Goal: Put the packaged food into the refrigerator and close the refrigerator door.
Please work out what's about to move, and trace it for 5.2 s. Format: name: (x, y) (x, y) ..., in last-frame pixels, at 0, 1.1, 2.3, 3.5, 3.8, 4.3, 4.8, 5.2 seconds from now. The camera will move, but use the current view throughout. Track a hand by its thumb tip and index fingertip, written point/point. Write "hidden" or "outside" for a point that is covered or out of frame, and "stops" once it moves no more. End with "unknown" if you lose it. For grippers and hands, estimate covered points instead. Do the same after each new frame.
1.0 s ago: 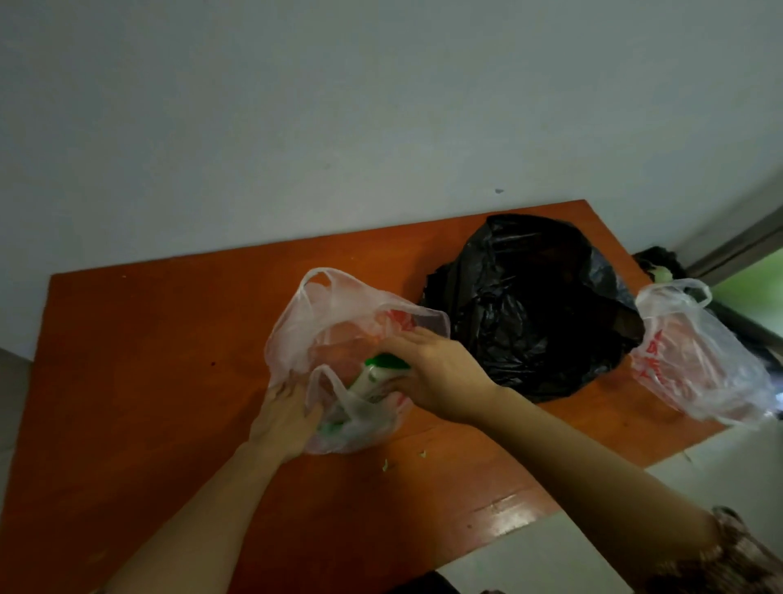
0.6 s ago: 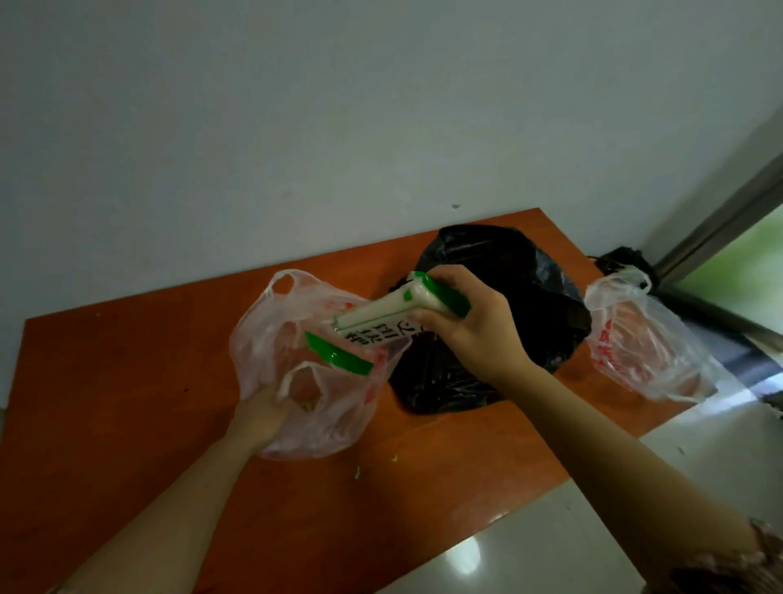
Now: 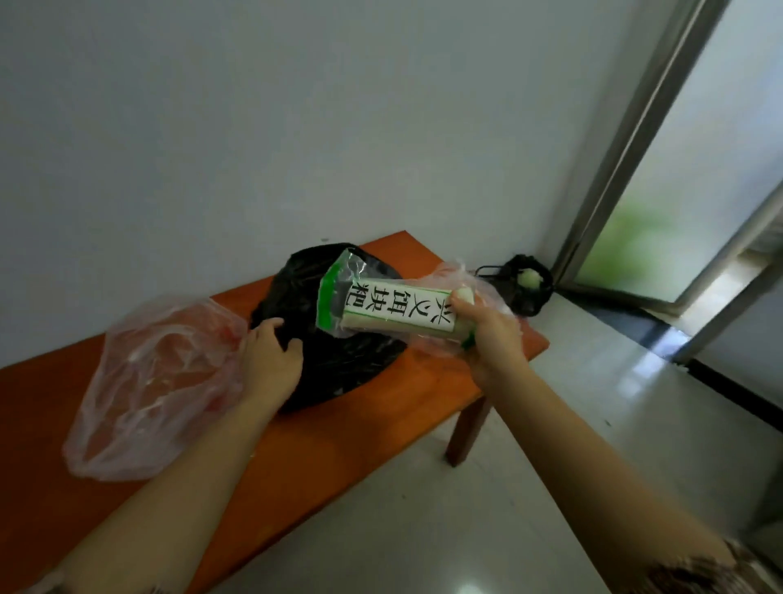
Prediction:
green and white food packet: (398, 305) outside hidden hidden hidden hidden hidden hidden
left hand: (296, 338)/(284, 323) outside unknown

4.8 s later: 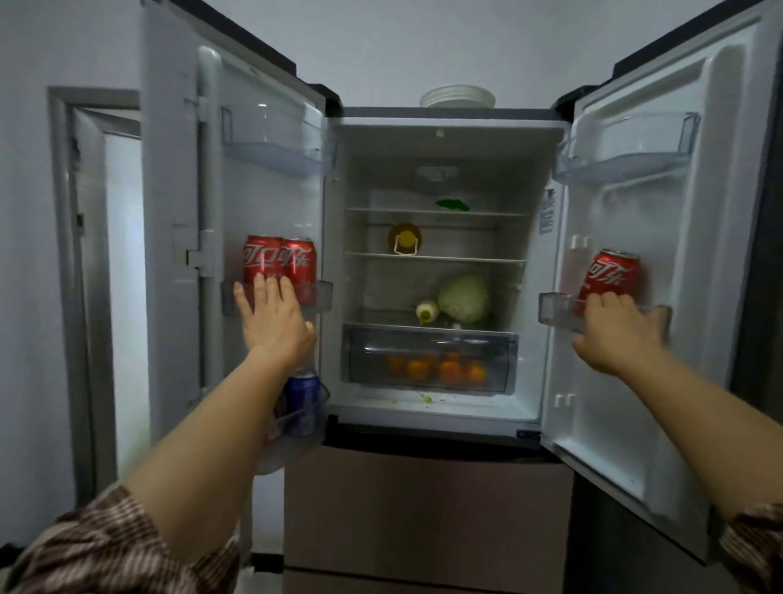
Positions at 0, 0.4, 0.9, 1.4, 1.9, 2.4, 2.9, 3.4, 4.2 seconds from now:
left refrigerator door: (239, 251) (250, 244) (317, 261) (359, 256) (361, 252) (359, 267) (361, 260) (360, 255) (360, 269)
right refrigerator door: (655, 269) (654, 263) (620, 267) (551, 257) (540, 262) (547, 266) (552, 266) (540, 273) (535, 271)
left hand: (308, 319)/(279, 277) (335, 316)/(317, 293) (418, 305)/(416, 266) (399, 328)/(364, 268) (420, 333)/(413, 280) (422, 335)/(413, 283) (421, 333)/(417, 281) (424, 322)/(431, 280) (414, 333)/(422, 288)
right hand: (575, 335)/(592, 306) (547, 333)/(558, 299) (482, 329)/(471, 292) (527, 308)/(596, 253) (483, 310)/(522, 271) (487, 313)/(520, 275) (523, 320)/(557, 281) (474, 317)/(502, 278) (458, 326)/(459, 294)

